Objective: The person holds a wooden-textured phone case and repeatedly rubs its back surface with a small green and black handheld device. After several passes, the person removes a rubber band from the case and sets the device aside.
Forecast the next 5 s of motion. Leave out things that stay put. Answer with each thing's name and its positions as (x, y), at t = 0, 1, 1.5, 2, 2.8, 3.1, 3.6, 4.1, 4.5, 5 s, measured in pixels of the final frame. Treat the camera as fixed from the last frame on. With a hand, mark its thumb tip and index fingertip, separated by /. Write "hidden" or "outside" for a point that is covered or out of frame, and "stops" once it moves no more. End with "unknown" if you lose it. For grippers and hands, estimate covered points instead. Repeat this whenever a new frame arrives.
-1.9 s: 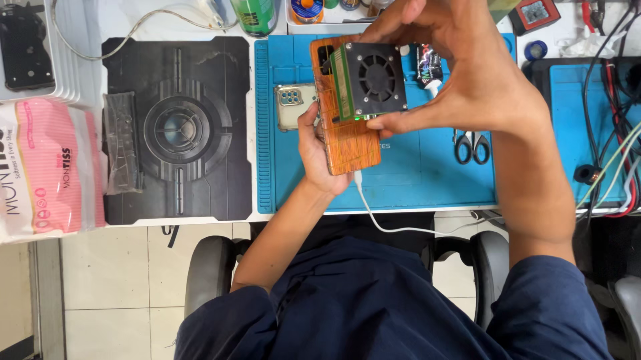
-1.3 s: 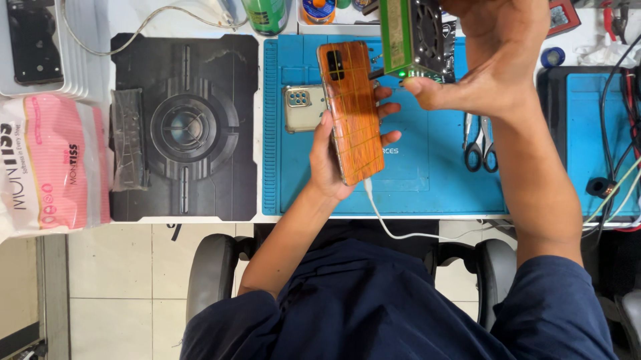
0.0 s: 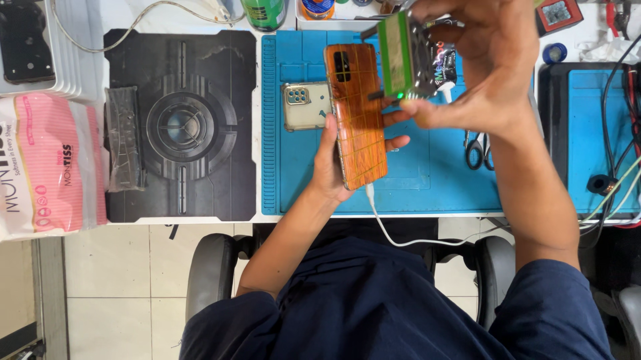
orange wood-grain phone with rubber bands: (357, 115) (352, 111) (364, 115) (362, 107) (369, 117) (366, 151) (366, 96) (367, 106) (369, 121) (372, 111)
green and black lamp with fan: (409, 56) (443, 99) (417, 30) (380, 159) (422, 41) (383, 104) (390, 135) (383, 150) (411, 81) (378, 199)
left hand: (323, 115)/(379, 92) (312, 106)/(376, 75) (327, 112)/(392, 84) (323, 108)/(388, 87) (333, 111)/(395, 88) (333, 112)/(398, 101) (333, 115)/(397, 102) (333, 117)/(398, 105) (335, 112)/(395, 106) (337, 119)/(395, 90)
right hand: (403, 97)/outside (441, 133)/(491, 36) (417, 65)/outside (382, 193)/(390, 102) (429, 79)/(457, 8) (387, 146)/(412, 39) (396, 175)/(417, 73) (398, 185)/(385, 99) (410, 130)/(457, 8) (404, 233)/(361, 141)

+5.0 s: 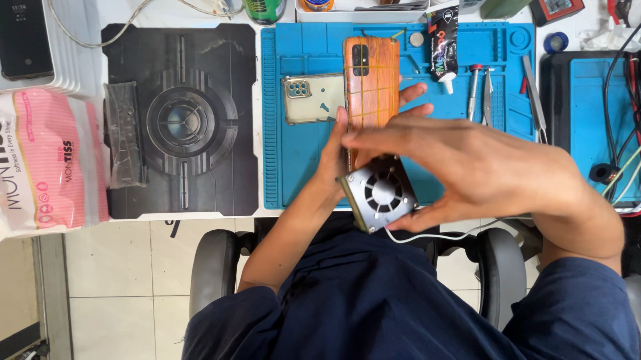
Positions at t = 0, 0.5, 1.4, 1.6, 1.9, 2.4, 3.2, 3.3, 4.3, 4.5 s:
orange wood-grain phone with rubber bands: (372, 105) (371, 127) (374, 149) (372, 122) (369, 90) (372, 114) (357, 107) (366, 104) (372, 110) (390, 123)
green and black lamp with fan: (379, 194) (399, 80) (397, 96) (402, 67) (382, 166) (423, 43) (405, 159) (390, 167) (418, 168) (429, 94)
left hand: (336, 114)/(394, 83) (337, 106)/(398, 109) (345, 115)/(385, 98) (342, 120)/(386, 104) (337, 117)/(394, 91) (337, 114)/(394, 89) (325, 105)/(380, 73) (334, 111)/(391, 84) (345, 116)/(390, 79) (370, 125)/(402, 93)
right hand: (405, 228)/(361, 135) (409, 127)/(416, 34) (401, 140)/(420, 7) (399, 116)/(421, 4) (398, 203)/(358, 93) (425, 94)/outside (417, 189)/(390, 105) (406, 201)/(377, 133) (436, 195)/(407, 138) (445, 127)/(446, 54)

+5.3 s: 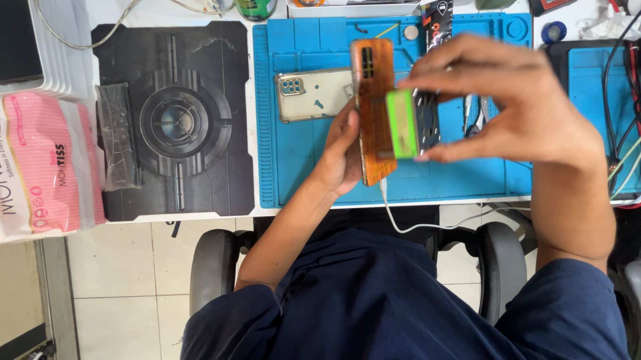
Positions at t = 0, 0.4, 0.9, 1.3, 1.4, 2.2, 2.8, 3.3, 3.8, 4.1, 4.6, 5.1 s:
orange wood-grain phone with rubber bands: (375, 111) (375, 113) (374, 110) (385, 119) (390, 123) (384, 118) (357, 106) (366, 119) (353, 125) (361, 128) stops
green and black lamp with fan: (412, 123) (440, 76) (414, 145) (441, 58) (442, 48) (439, 62) (419, 113) (408, 120) (390, 126) (407, 108) (401, 135) (392, 150)
white charging cable: (411, 228) (410, 229) (412, 227) (412, 229) (412, 230) (411, 233) (399, 227) (400, 238) stops
left hand: (354, 110)/(386, 82) (354, 117)/(390, 76) (353, 111)/(383, 84) (365, 127)/(398, 83) (369, 131)/(402, 87) (362, 125)/(398, 85) (328, 107)/(372, 74) (341, 113)/(380, 100) (328, 124)/(376, 110) (331, 124)/(382, 107) (337, 128)/(383, 112) (338, 132)/(384, 122)
right hand: (426, 155)/(411, 82) (446, 113)/(441, 38) (433, 173)/(400, 113) (444, 98)/(443, 17) (436, 89)/(443, 0) (439, 95)/(440, 16) (429, 147)/(403, 81) (423, 154)/(409, 80) (406, 156)/(397, 84) (424, 140)/(420, 66) (417, 164)/(404, 96) (406, 179)/(385, 116)

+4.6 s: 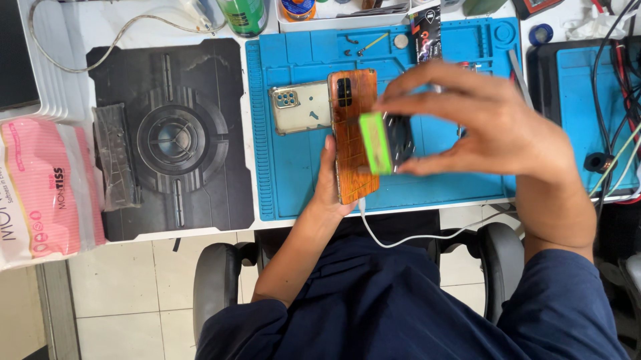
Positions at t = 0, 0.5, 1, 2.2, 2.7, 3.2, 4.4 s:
green and black lamp with fan: (386, 142) (378, 157) (386, 133) (397, 126) (403, 122) (404, 123) (400, 129)
white charging cable: (395, 244) (394, 240) (395, 237) (397, 232) (395, 224) (396, 225) (395, 231)
left hand: (326, 136)/(371, 118) (327, 139)/(372, 127) (330, 139)/(373, 115) (342, 143)/(374, 115) (327, 131)/(368, 108) (334, 137)/(369, 107) (325, 127)/(370, 116)
right hand: (403, 169)/(386, 105) (393, 184)/(369, 124) (397, 163)/(386, 97) (405, 153)/(404, 84) (410, 150)/(411, 80) (410, 150)/(411, 83) (408, 156)/(406, 89)

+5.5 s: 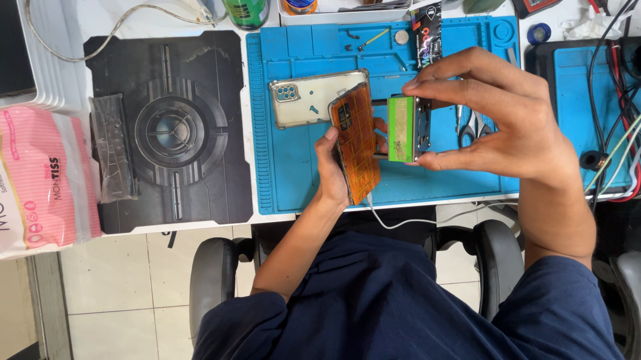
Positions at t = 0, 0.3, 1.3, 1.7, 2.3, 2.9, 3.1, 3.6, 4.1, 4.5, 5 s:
orange wood-grain phone with rubber bands: (356, 142) (356, 142) (359, 138) (359, 138) (359, 140) (361, 138) (360, 137) (365, 133) (365, 133) (365, 132) (358, 128)
green and black lamp with fan: (408, 129) (407, 128) (410, 124) (410, 123) (408, 124) (410, 123) (408, 121) (421, 88) (420, 100) (439, 89) (402, 165)
right hand: (414, 156)/(416, 86) (414, 155)/(415, 87) (414, 153)/(418, 83) (415, 152)/(418, 81) (413, 155)/(416, 83) (415, 151)/(419, 81) (413, 152)/(417, 82) (419, 127)/(431, 52) (424, 136)/(430, 64) (430, 131)/(449, 52) (417, 190)/(388, 139)

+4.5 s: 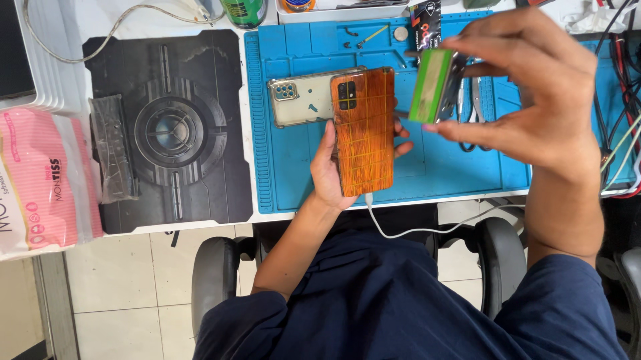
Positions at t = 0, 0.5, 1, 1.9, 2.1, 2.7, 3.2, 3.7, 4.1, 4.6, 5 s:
orange wood-grain phone with rubber bands: (364, 131) (357, 128) (356, 121) (360, 128) (360, 128) (359, 129) (363, 121) (361, 120) (364, 118) (369, 127) (371, 130)
green and black lamp with fan: (437, 87) (400, 164) (386, 151) (402, 103) (412, 88) (404, 92) (405, 87) (408, 99) (411, 104) (419, 121) (452, 77)
white charging cable: (399, 235) (399, 228) (403, 242) (403, 238) (403, 238) (403, 228) (407, 228) (409, 227) (404, 246) (392, 254) (392, 255)
left hand: (327, 124)/(377, 108) (322, 121)/(371, 99) (327, 119)/(379, 108) (321, 117)/(385, 116) (319, 118)/(387, 119) (329, 129)/(379, 132) (343, 123)/(375, 113) (341, 121)/(370, 98) (330, 117)/(380, 105) (337, 122)/(375, 111) (335, 119)/(391, 115)
right hand: (428, 130)/(446, 50) (416, 189)/(386, 138) (400, 183)/(382, 117) (400, 142)/(400, 72) (402, 134)/(409, 63) (402, 134)/(402, 60) (405, 127)/(400, 49) (412, 136)/(405, 59) (410, 140)/(416, 59) (414, 153)/(434, 77) (425, 117)/(470, 28)

